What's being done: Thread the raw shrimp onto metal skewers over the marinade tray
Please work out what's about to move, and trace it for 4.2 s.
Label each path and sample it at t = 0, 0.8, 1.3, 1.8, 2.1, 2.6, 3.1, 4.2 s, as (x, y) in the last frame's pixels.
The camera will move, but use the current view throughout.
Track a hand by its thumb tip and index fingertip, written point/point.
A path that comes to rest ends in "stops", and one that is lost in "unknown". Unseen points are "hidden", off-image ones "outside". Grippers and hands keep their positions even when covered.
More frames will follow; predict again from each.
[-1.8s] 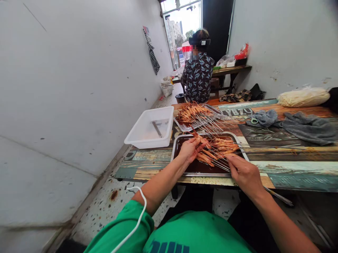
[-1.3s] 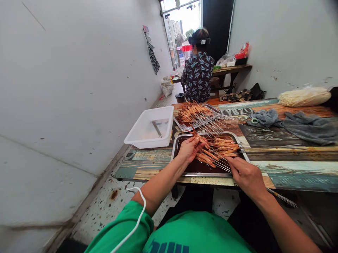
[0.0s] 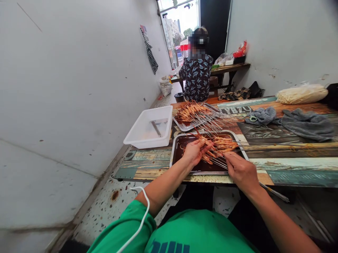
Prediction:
raw marinated shrimp: hidden hidden hidden (193, 130) (202, 139) (204, 140) (200, 139) (197, 132)
left hand: (205, 140)/(206, 142) (197, 144)/(198, 144) (198, 146)/(194, 145) (198, 131)/(197, 132) (205, 141)/(202, 138) (205, 145)/(204, 145) (201, 135)/(200, 136) (196, 132)/(197, 130)
right hand: (227, 159)/(221, 154) (225, 158)/(224, 158) (228, 156)/(226, 158) (230, 158)/(228, 160) (229, 158)/(228, 159) (227, 157)/(228, 160) (227, 153)/(226, 153) (229, 158)/(220, 149)

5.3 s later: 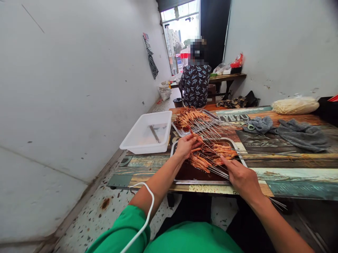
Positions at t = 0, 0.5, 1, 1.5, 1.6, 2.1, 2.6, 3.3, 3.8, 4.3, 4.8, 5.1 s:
raw marinated shrimp: (198, 138) (199, 140) (201, 142) (203, 142) (203, 141) (204, 144) (207, 147) (208, 148) (208, 148) (203, 158) hidden hidden
left hand: (199, 138)/(199, 137) (200, 139)/(200, 138) (200, 140)/(202, 140) (202, 141)/(204, 141) (199, 138)/(201, 139) (198, 141)/(200, 140) (201, 144)/(204, 143) (204, 146)/(205, 145) (204, 146)/(205, 145) (198, 154)/(199, 155) (195, 150)/(191, 156) (198, 148)/(196, 147)
right hand: (230, 168)/(221, 156) (230, 167)/(220, 156) (230, 167)/(221, 157) (231, 167)/(222, 156) (231, 167)/(222, 156) (230, 167)/(221, 157) (230, 167)/(221, 157) (229, 167)/(221, 158) (228, 166)/(221, 159) (231, 170)/(232, 175) (229, 170)/(225, 168) (229, 169)/(223, 162)

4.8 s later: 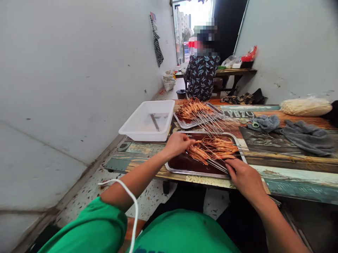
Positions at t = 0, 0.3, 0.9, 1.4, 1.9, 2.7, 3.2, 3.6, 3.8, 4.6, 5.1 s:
raw marinated shrimp: hidden hidden (197, 131) (198, 138) (198, 147) (200, 148) (196, 140) (195, 138) (195, 137) (197, 137) (200, 137)
left hand: (195, 142)/(191, 148) (199, 141)/(196, 140) (199, 131)/(203, 130) (202, 140)/(203, 137) (199, 144)/(198, 141) (201, 149)/(203, 145) (194, 140)/(196, 137) (193, 137)/(195, 134) (194, 137)/(195, 134) (196, 137)/(199, 135) (199, 138)/(201, 136)
right hand: (228, 165)/(224, 162) (228, 164)/(223, 157) (228, 166)/(224, 158) (230, 166)/(225, 158) (228, 169)/(223, 161) (228, 172)/(224, 162) (228, 173)/(220, 162) (227, 173)/(220, 162) (228, 173)/(220, 162) stops

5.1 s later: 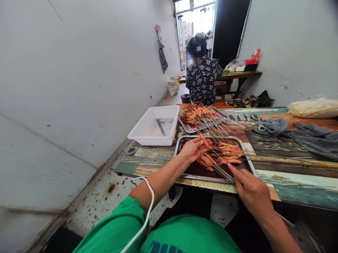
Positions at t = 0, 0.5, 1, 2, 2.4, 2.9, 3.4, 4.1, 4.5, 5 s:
raw marinated shrimp: (205, 141) (206, 142) (210, 143) (210, 146) (211, 147) (211, 146) (213, 147) stops
left hand: (204, 142)/(206, 140) (206, 143)/(207, 140) (208, 140)/(211, 141) (205, 141)/(206, 140) (206, 143)/(208, 142) (206, 142)/(208, 142) (208, 143)/(211, 141) stops
right hand: (236, 175)/(228, 163) (236, 175)/(228, 162) (237, 174)/(230, 163) (238, 176)/(230, 165) (238, 175)/(230, 164) (237, 174)/(230, 163) (235, 172)/(228, 162) (235, 171)/(228, 161) (235, 177)/(235, 165) (240, 178)/(234, 171)

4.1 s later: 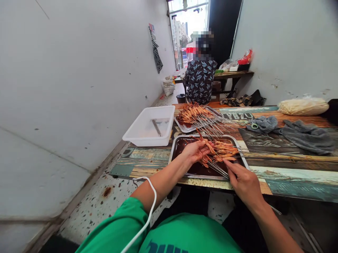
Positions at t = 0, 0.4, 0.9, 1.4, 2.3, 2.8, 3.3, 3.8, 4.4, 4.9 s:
bunch of metal skewers with shrimp: (218, 169) (219, 169) (220, 169) (219, 168) (220, 166) (220, 166) (217, 167) (213, 164) stops
left hand: (205, 142)/(208, 141) (203, 145)/(206, 143) (205, 142)/(207, 141) (200, 145)/(203, 144) (198, 164)/(207, 164) (193, 156)/(201, 152) (193, 162)/(202, 161) (194, 162)/(201, 161) (194, 162)/(201, 161) (197, 162)/(202, 161)
right hand: (229, 168)/(223, 159) (229, 174)/(229, 163) (234, 174)/(229, 168) (233, 175)/(230, 164) (236, 176)/(236, 176) (236, 173)/(239, 178) (235, 176)/(232, 170) (225, 176)/(225, 175) (221, 169)/(221, 172) (224, 169)/(225, 170)

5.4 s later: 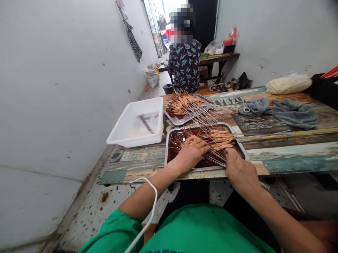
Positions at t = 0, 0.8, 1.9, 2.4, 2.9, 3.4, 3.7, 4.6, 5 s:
bunch of metal skewers with shrimp: (215, 155) (226, 142) (234, 140) (231, 141) (216, 152) (212, 154) stops
left hand: (204, 158)/(210, 148) (180, 146)/(182, 143) (200, 155)/(201, 158) (196, 151)/(197, 152) (186, 148)/(188, 147) (184, 145)/(185, 142) (189, 148)/(195, 143) (189, 149)/(192, 147) (190, 149)/(194, 149)
right hand: (229, 158)/(225, 154) (256, 140)/(255, 135) (268, 134)/(266, 129) (265, 136)/(261, 131) (240, 154)/(238, 152) (234, 156)/(233, 153) stops

